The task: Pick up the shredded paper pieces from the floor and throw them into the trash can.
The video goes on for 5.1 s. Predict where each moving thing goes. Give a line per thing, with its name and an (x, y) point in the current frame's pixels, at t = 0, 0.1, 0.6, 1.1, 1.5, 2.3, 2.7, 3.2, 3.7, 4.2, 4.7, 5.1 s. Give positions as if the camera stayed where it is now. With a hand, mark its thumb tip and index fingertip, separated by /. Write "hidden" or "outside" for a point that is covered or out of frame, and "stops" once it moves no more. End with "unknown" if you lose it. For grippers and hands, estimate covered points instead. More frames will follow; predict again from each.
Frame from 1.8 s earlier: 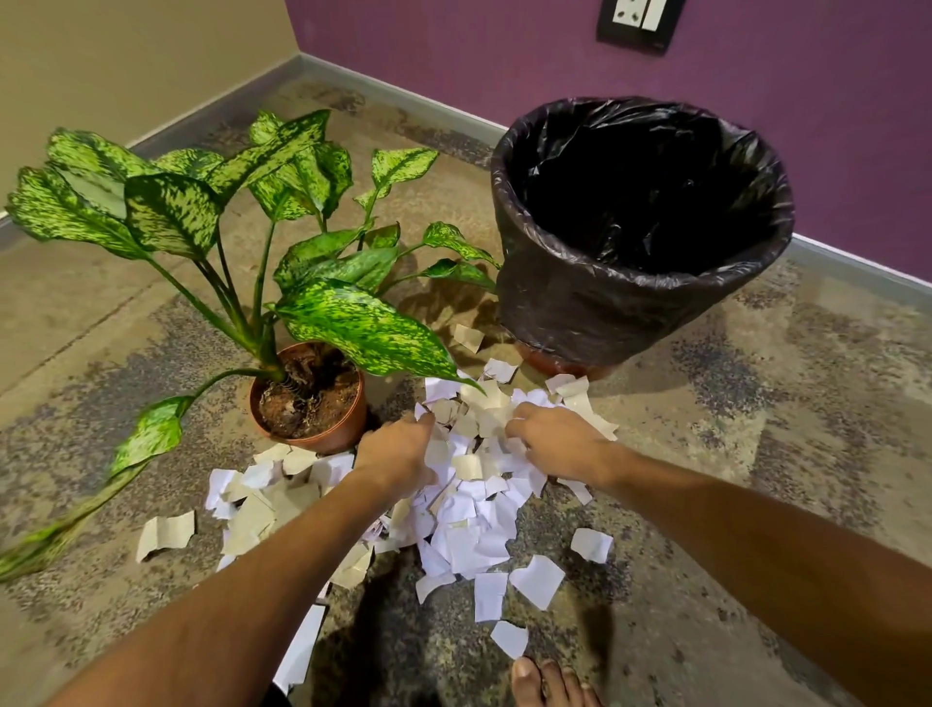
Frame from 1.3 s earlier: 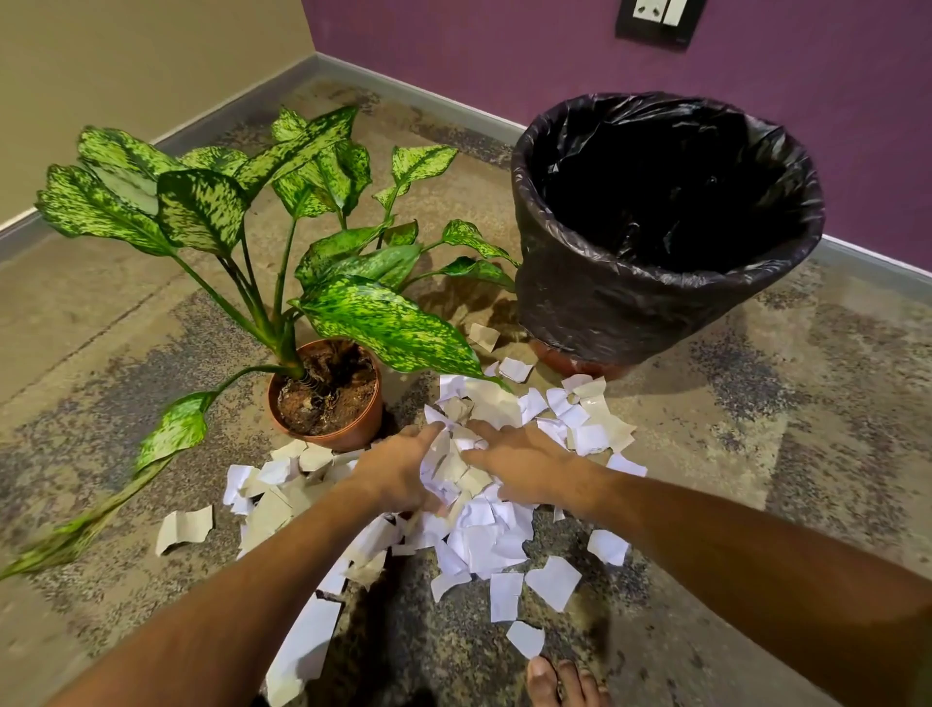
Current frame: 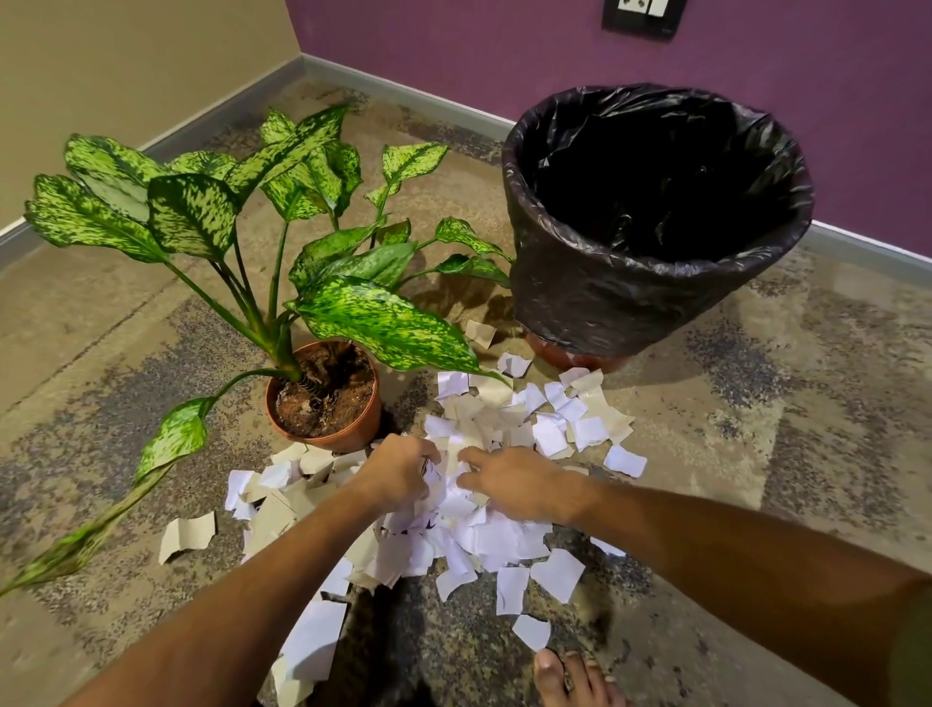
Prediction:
pile of torn paper scraps: (473, 488) (477, 489) (520, 482) (520, 482) (520, 482) (520, 482) (520, 482) (520, 482) (498, 468) (497, 460) (512, 448) (569, 455)
handful of white paper scraps: (449, 469) (455, 467) (459, 444) (484, 400) (517, 314) (654, 225) (664, 248) hidden hidden hidden hidden hidden
handful of white and cream paper scraps: hidden hidden hidden hidden hidden hidden hidden hidden hidden hidden (541, 461) (551, 420)
left hand: (422, 488)/(434, 456) (425, 481)/(436, 451) (452, 464)/(452, 418) (451, 419)/(452, 401) (502, 316)/(503, 301) (615, 176)/(635, 110) (653, 199)/(663, 133) (588, 420)/(583, 399) (565, 595)/(496, 472) (509, 567)/(495, 490) (500, 530)/(488, 452) (517, 475)/(503, 401)
right hand: (501, 493)/(470, 478) (507, 485)/(484, 479) (490, 467)/(485, 454) (520, 403)/(501, 367) (546, 304)/(526, 289) (727, 159)/(708, 116) (695, 173)/(665, 136) (545, 299)/(531, 299) (578, 546)/(516, 463) (558, 512)/(516, 487) (579, 452)/(539, 446) (577, 424)/(557, 419)

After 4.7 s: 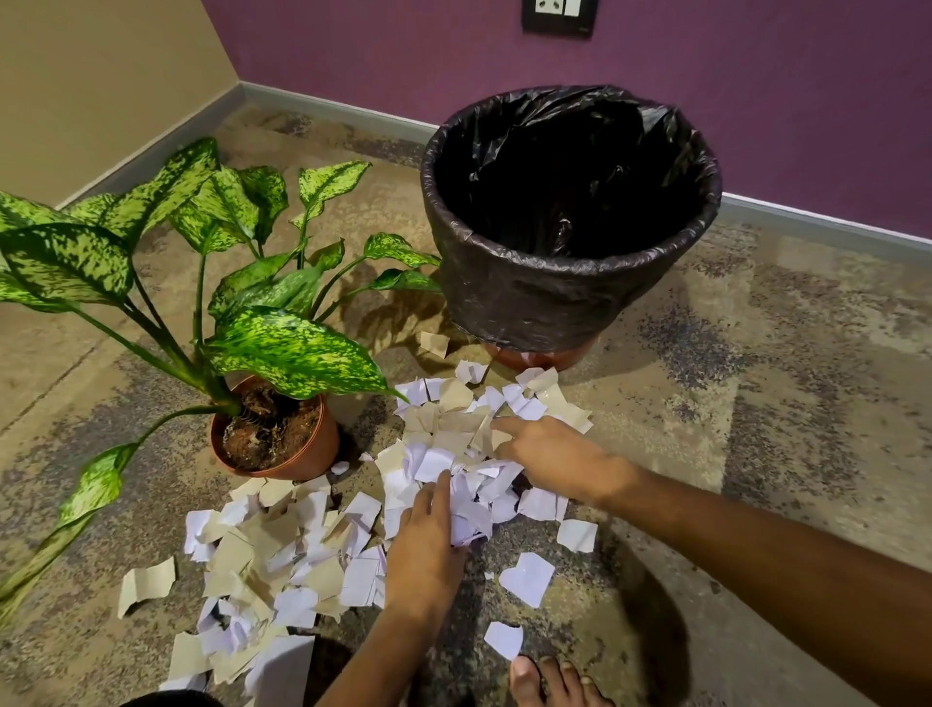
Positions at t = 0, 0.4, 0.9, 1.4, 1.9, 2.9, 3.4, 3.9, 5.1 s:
pile of torn paper scraps: (454, 459) (493, 463) (493, 463) (493, 463) (493, 463) (493, 463) (431, 479) (445, 440) (445, 440)
handful of white and cream paper scraps: (498, 466) (496, 426) (539, 159) (571, 187) hidden hidden hidden hidden hidden
small bunch of white paper scraps: hidden (457, 468) (462, 356) (547, 201) hidden hidden hidden hidden hidden
handful of white paper scraps: hidden hidden hidden hidden hidden hidden (457, 512) (467, 449) hidden
large handful of white and cream paper scraps: hidden hidden hidden hidden hidden hidden (415, 532) (413, 484) (510, 356)
left hand: (464, 541)/(444, 464) (470, 485)/(449, 412) (474, 340)/(472, 311) (525, 167)/(534, 144) (593, 261)/(591, 178) (512, 624)/(447, 514) (452, 570)/(448, 534) (439, 507)/(441, 496) (503, 382)/(501, 354)
right hand: (533, 454)/(496, 452) (522, 427)/(503, 424) (581, 167)/(553, 164) (596, 182)/(564, 159) (605, 152)/(569, 127) (539, 588)/(479, 485) (499, 526)/(442, 508) (498, 448)/(467, 440) (573, 184)/(585, 105)

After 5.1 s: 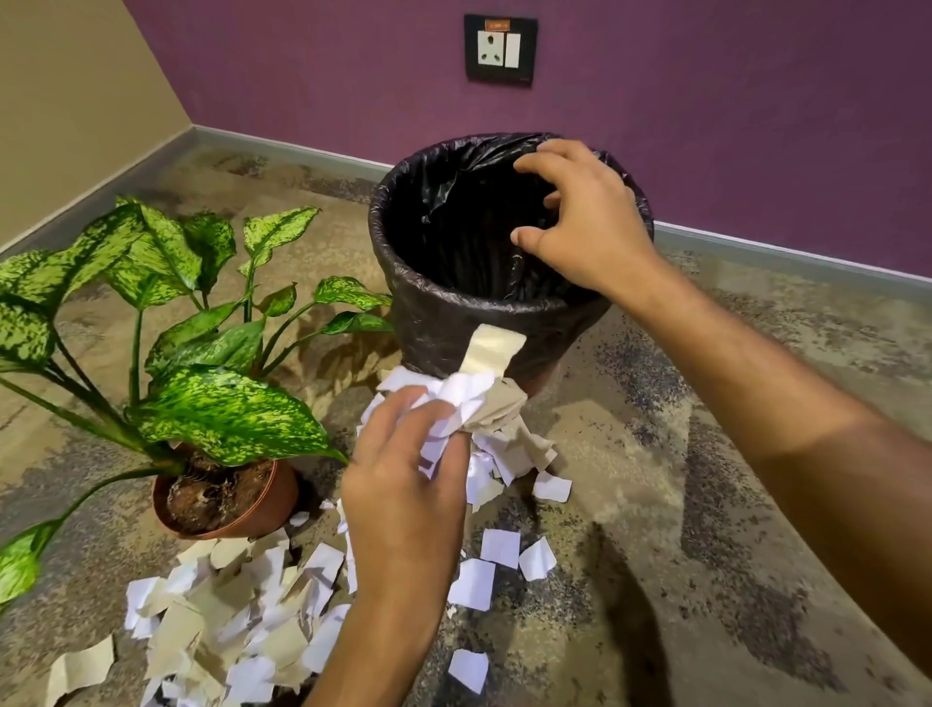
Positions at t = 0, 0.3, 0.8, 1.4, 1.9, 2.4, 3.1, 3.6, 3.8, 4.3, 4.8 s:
large handful of white and cream paper scraps: (459, 401) (478, 239) (528, 263) hidden hidden hidden hidden hidden hidden hidden hidden
small bunch of white paper scraps: hidden hidden hidden hidden (495, 565) (476, 588) (465, 562) (466, 508) (463, 500) (403, 395) (514, 262)
white paper scrap: (467, 669) (467, 669) (467, 669) (466, 662) (464, 656) (454, 623) (462, 627) (446, 621) (446, 618) (462, 552) (501, 355)
left hand: (454, 428)/(449, 400) (464, 276)/(465, 247) (513, 261)/(522, 177) (509, 533)/(463, 472) (473, 656)/(442, 575) (453, 630)/(441, 593) (457, 629)/(462, 602) (438, 614)/(442, 605) (438, 616)/(446, 587) (453, 547)/(459, 526) (487, 348)/(492, 333)
right hand: (513, 228)/(519, 156) (556, 203)/(545, 170) (598, 220)/(569, 197) (485, 474)/(470, 469) (537, 601)/(471, 523) (503, 580)/(472, 571) (480, 548)/(464, 544) (475, 505)/(465, 501) (475, 502)/(467, 500) (417, 387)/(417, 389) (533, 244)/(507, 207)

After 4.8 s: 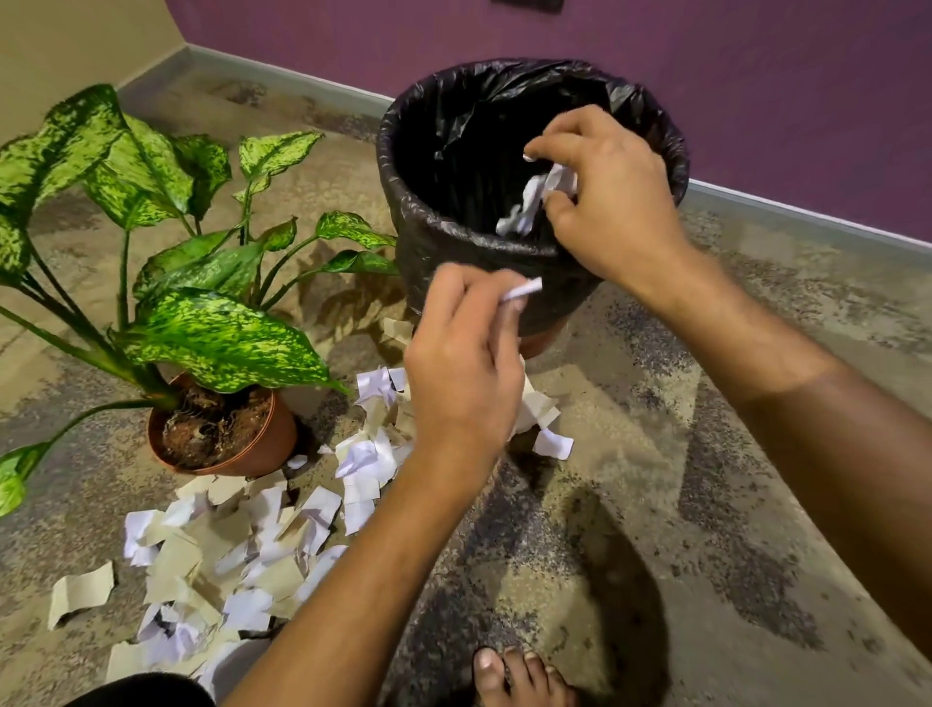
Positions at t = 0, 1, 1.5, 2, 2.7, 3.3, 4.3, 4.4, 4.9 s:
pile of torn paper scraps: (371, 459) (371, 459) (371, 459) (201, 566) (330, 527) (367, 475) (398, 437) (398, 437) (377, 448)
left hand: (502, 287)/(508, 271) (473, 448)/(468, 404) (345, 552)/(262, 525) (220, 539)/(104, 542) (392, 540)/(351, 460) (218, 542)/(156, 548) (279, 630)/(214, 646) (300, 631)/(232, 650) (375, 509)/(306, 462)
right hand: (558, 177)/(532, 133) (473, 423)/(458, 402) (459, 476)/(446, 384) (391, 524)/(329, 444) (404, 485)/(365, 457) (379, 602)/(307, 553) (409, 630)/(342, 601) (422, 635)/(361, 616) (413, 455)/(395, 397)

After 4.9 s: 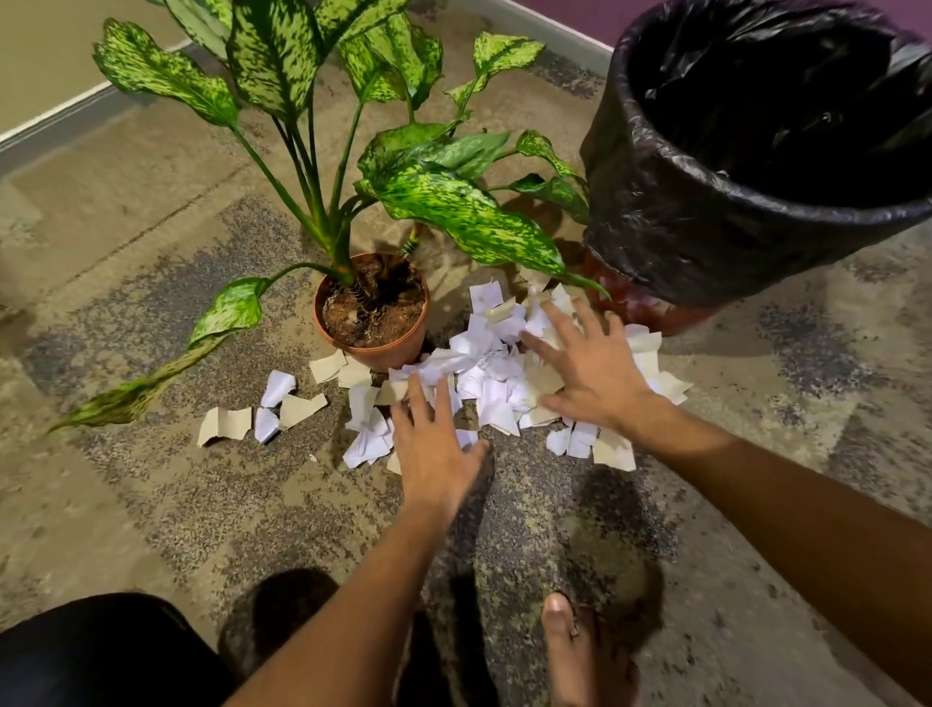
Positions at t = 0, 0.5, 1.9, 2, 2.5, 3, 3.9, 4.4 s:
pile of torn paper scraps: (502, 379) (517, 377) (541, 362) stops
handful of cream paper scraps: hidden (544, 374) (709, 164) (798, 78) (777, 184) hidden hidden hidden
handful of white paper scraps: hidden (488, 381) (582, 286) (605, 280) (761, 144) hidden hidden hidden
small bunch of white paper scraps: hidden hidden hidden hidden hidden hidden (477, 477) (413, 455)
left hand: (486, 435)/(435, 372) (508, 435)/(496, 369) (567, 270)/(556, 268) (592, 266)/(581, 256) (739, 121)/(753, 97) (754, 211)/(784, 148) (444, 552)/(417, 515) (409, 556)/(398, 550)
right hand: (535, 396)/(529, 336) (553, 396)/(528, 376) (709, 154)/(712, 135) (781, 84)/(794, 82) (779, 161)/(811, 73) (859, 134)/(873, 70) (494, 489)/(472, 450) (442, 442)/(419, 445)

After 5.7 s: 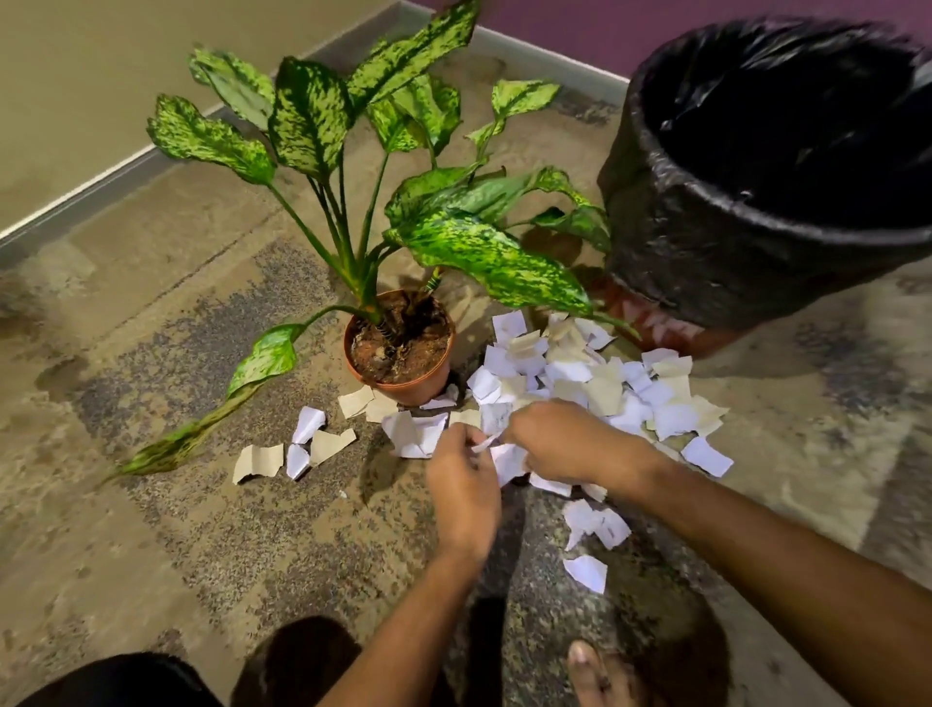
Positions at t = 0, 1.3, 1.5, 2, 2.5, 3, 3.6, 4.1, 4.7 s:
handful of white and cream paper scraps: hidden hidden hidden hidden hidden (661, 458) (630, 470) (744, 272) (809, 184)
handful of white paper scraps: hidden hidden hidden hidden (574, 503) (569, 475) (577, 467) (626, 434) (728, 239)
left hand: (483, 445)/(493, 438) (843, 181)/(838, 158) (721, 312)/(730, 284) (604, 543)/(576, 476) (579, 544)/(557, 457) (555, 518)/(565, 506) (556, 483)/(577, 475) (620, 434)/(628, 423) (737, 285)/(747, 268)
right hand: (536, 434)/(506, 435) (876, 179)/(861, 149) (764, 286)/(744, 271) (607, 520)/(572, 449) (617, 495)/(582, 475) (660, 464)/(658, 452) (650, 475)/(641, 473) (801, 277)/(766, 280) (843, 154)/(871, 86)

